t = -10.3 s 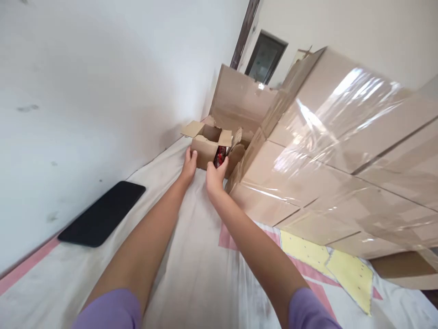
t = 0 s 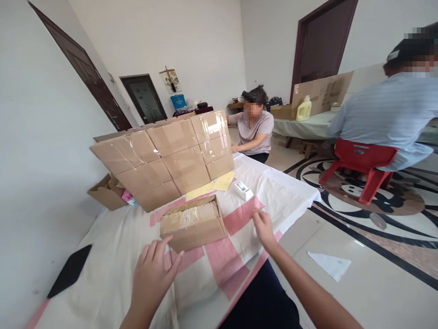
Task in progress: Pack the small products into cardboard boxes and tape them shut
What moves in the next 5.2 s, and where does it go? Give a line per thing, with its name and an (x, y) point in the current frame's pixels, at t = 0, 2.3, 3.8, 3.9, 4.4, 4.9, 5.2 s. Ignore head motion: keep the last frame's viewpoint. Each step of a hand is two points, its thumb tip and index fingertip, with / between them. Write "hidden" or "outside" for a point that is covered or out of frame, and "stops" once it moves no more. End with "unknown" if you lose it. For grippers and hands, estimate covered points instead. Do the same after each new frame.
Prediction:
left hand: (179, 251)/(174, 241) (254, 192)/(236, 182) (250, 194)/(234, 181) (250, 194)/(233, 181) (251, 198)/(237, 186) (254, 198)/(247, 197) (243, 199)/(243, 197)
right hand: (253, 213)/(252, 220) (251, 192)/(253, 190) (235, 177)/(238, 171) (235, 177)/(237, 172) (236, 176)/(238, 175) (255, 171)/(258, 169) (266, 190)/(265, 188)

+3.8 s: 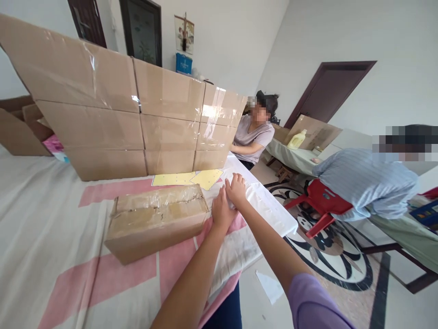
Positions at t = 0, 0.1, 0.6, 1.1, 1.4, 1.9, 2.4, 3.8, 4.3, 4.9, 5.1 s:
left hand: (236, 205)/(224, 184) (236, 205)/(223, 184) (237, 211)/(226, 191) (241, 213)/(232, 208) (227, 209)/(227, 206) (229, 210)/(229, 207) (227, 211)/(233, 198) (232, 194)/(231, 186) stops
right hand: (226, 179)/(231, 173) (225, 180)/(229, 174) (228, 180)/(229, 178) (252, 182)/(254, 181) (255, 208)/(253, 204) (239, 208)/(241, 202) (239, 208)/(242, 202) (242, 207)/(240, 208) (235, 194)/(237, 199) (232, 201)/(240, 198) (230, 199)/(238, 200)

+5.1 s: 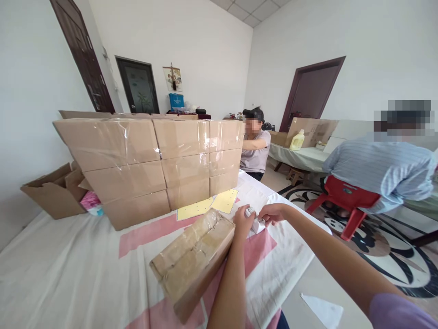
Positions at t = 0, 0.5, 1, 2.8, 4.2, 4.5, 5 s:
left hand: (254, 212)/(251, 205) (254, 213)/(251, 206) (253, 213)/(250, 206) (253, 214)/(254, 207) (252, 214)/(253, 207) (256, 216)/(253, 207) (261, 221)/(253, 207)
right hand: (255, 218)/(263, 218) (261, 219)/(266, 218) (258, 218)/(264, 220) (257, 218)/(260, 222) (261, 224)/(262, 229) (264, 230)/(264, 237) (270, 236)/(267, 241)

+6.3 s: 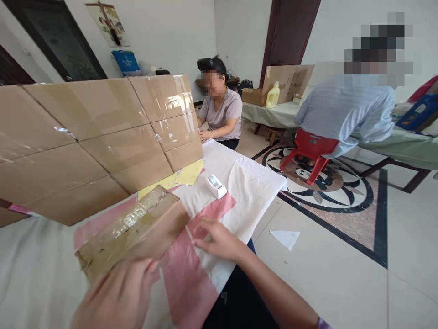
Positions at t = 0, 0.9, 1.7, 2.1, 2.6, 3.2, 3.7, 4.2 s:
small cardboard box: (132, 234) (139, 235) (142, 233) (141, 233) (143, 255) (245, 156) (226, 144) (226, 144)
strip of clear tape: (174, 249) (129, 217) (129, 217) (127, 217) (134, 231) (239, 142) hidden hidden
left hand: (153, 269)/(153, 270) (87, 256)/(67, 271) (94, 257)/(81, 264) (93, 246)/(86, 239) (99, 263)/(105, 246) (80, 259)/(72, 267) outside (4, 206)/outside
right hand: (190, 241)/(192, 236) (159, 203)/(152, 203) (158, 203)/(153, 203) (157, 205)/(153, 204) (174, 246)/(162, 205) (240, 155)/(253, 148) (156, 164)/(162, 144) outside/(18, 201)

